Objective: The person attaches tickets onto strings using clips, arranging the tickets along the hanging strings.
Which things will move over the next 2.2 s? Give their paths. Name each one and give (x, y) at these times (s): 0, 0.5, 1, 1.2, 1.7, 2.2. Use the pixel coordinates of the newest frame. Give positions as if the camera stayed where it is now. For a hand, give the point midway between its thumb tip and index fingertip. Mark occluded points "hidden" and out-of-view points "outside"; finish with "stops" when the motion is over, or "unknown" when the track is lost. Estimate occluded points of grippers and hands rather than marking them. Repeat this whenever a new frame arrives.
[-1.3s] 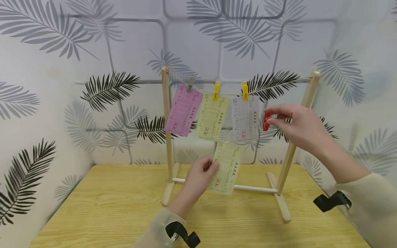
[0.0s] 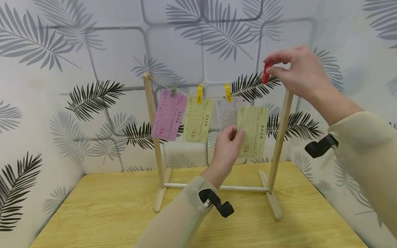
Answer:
yellow paper ticket: (252, 132) (259, 122) (263, 120) (263, 119) stops
red clip: (266, 74) (267, 75) (267, 79) (267, 81) (267, 84) (266, 86)
left hand: (242, 131) (246, 123) (252, 120) (252, 119) (254, 116) (254, 116)
right hand: (262, 70) (262, 71) (261, 76) (261, 77) (261, 79) (259, 81)

